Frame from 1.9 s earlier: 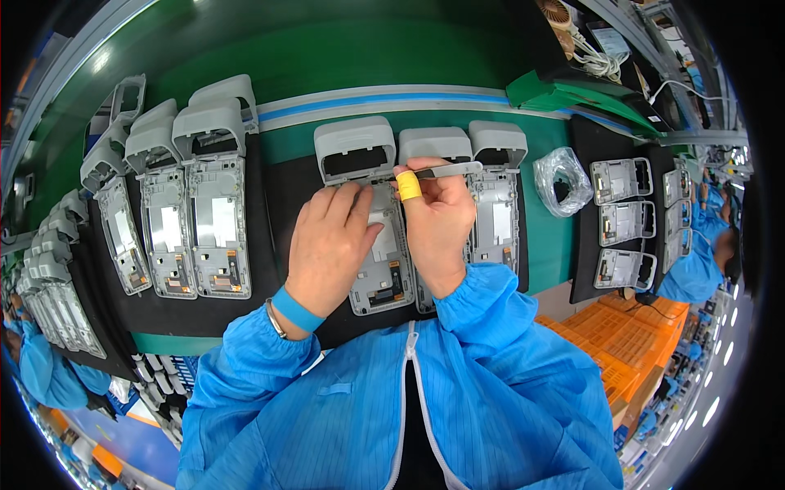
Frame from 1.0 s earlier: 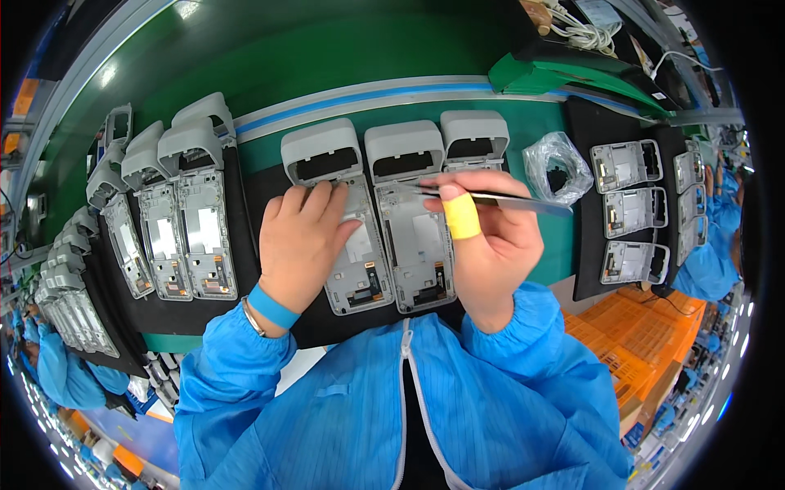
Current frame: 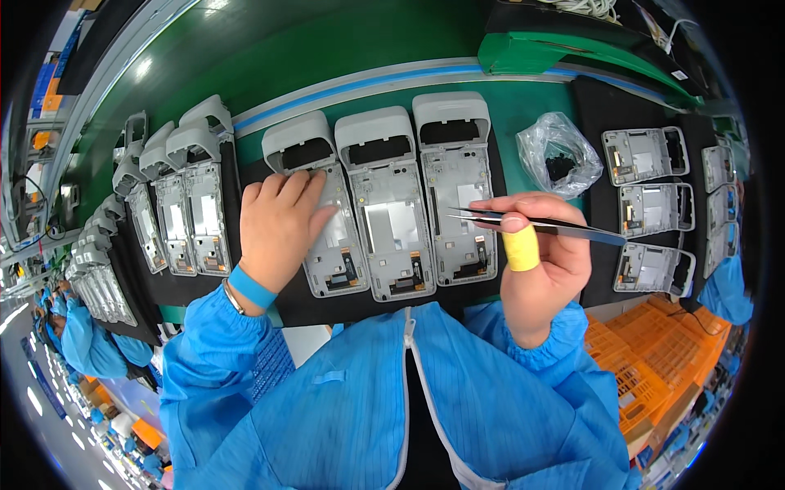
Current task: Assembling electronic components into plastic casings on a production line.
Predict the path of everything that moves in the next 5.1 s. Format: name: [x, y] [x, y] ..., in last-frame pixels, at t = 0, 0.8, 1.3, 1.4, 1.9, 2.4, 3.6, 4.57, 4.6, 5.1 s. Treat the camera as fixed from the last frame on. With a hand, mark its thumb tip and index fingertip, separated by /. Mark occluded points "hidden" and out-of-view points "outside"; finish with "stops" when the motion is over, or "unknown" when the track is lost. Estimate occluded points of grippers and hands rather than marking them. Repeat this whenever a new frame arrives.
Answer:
metal tweezers: [540, 227] [539, 217] [519, 189] [520, 186] [531, 181] [534, 186] [723, 326] [714, 288] stops
black foam tray with three grey casings: [390, 230] [390, 230] [390, 230] [390, 230] [402, 217] [393, 218] [724, 246] [710, 203] stops
left hand: [326, 212]/[320, 173] [333, 208]/[317, 175] [291, 289]/[269, 257] [292, 288]/[269, 256] [282, 262]/[261, 235] [244, 256]/[243, 224] [720, 126]/[714, 96] [689, 99]/[702, 99] [688, 98]/[702, 100] [692, 109]/[703, 107]
right hand: [501, 224]/[522, 203] [525, 231]/[522, 212] [517, 209]/[514, 187] [511, 211]/[507, 194] [515, 202]/[513, 181] [517, 208]/[518, 189] [721, 321]/[721, 308] [713, 281]/[711, 277] stops

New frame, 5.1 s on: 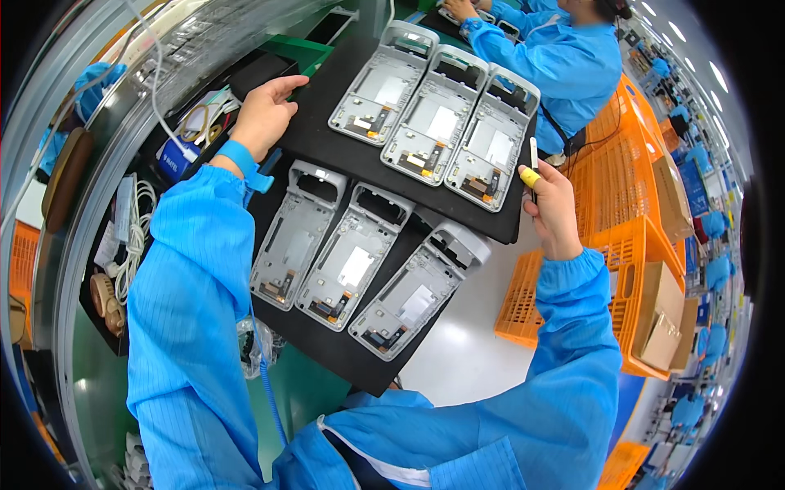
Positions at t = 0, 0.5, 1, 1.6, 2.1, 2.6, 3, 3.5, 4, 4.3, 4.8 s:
metal tweezers: [534, 164] [352, 398] [168, 440] [163, 451] [161, 455] [158, 427] [224, 350] [234, 362] [300, 363] [290, 351] [283, 338]
black foam tray with three grey casings: outside outside outside outside outside outside [228, 438] [224, 440] [214, 430] stops
left hand: [296, 111]/[309, 81] [235, 478]/[228, 475] outside outside outside outside [211, 473]/[192, 463] outside/[205, 484] [226, 379]/[223, 370] [252, 332]/[249, 325] [228, 321]/[228, 318]
right hand: [522, 167]/[518, 158] [350, 391]/[329, 390] [176, 454]/[173, 444] [171, 468]/[167, 449] [168, 469]/[160, 456] [170, 442]/[161, 427] [230, 363]/[218, 351] [242, 374]/[233, 360] [290, 370]/[282, 366] [287, 368]/[282, 361] [280, 356]/[273, 343]

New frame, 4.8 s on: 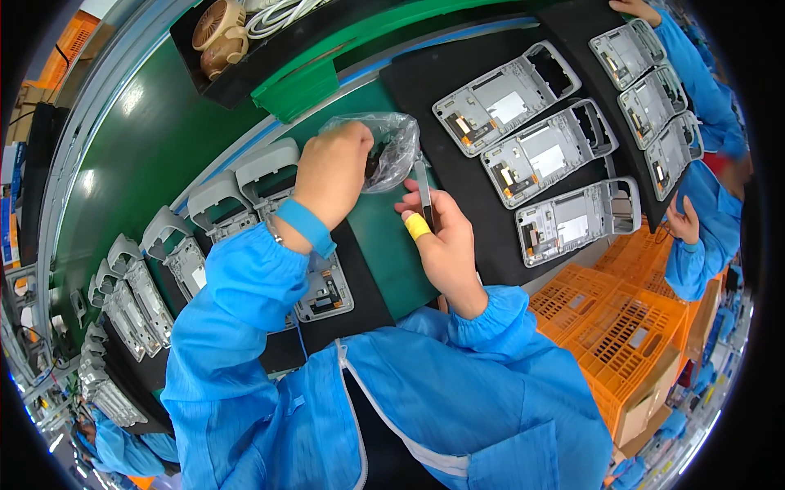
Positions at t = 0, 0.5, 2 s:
metal tweezers: [424, 196] [444, 203] [298, 250]
small black component: hidden [369, 183] [283, 274]
left hand: [365, 144]/[364, 142] [359, 181]/[373, 183] [278, 286]/[281, 263]
right hand: [408, 214]/[408, 196] [412, 219]/[414, 193] [288, 273]/[286, 264]

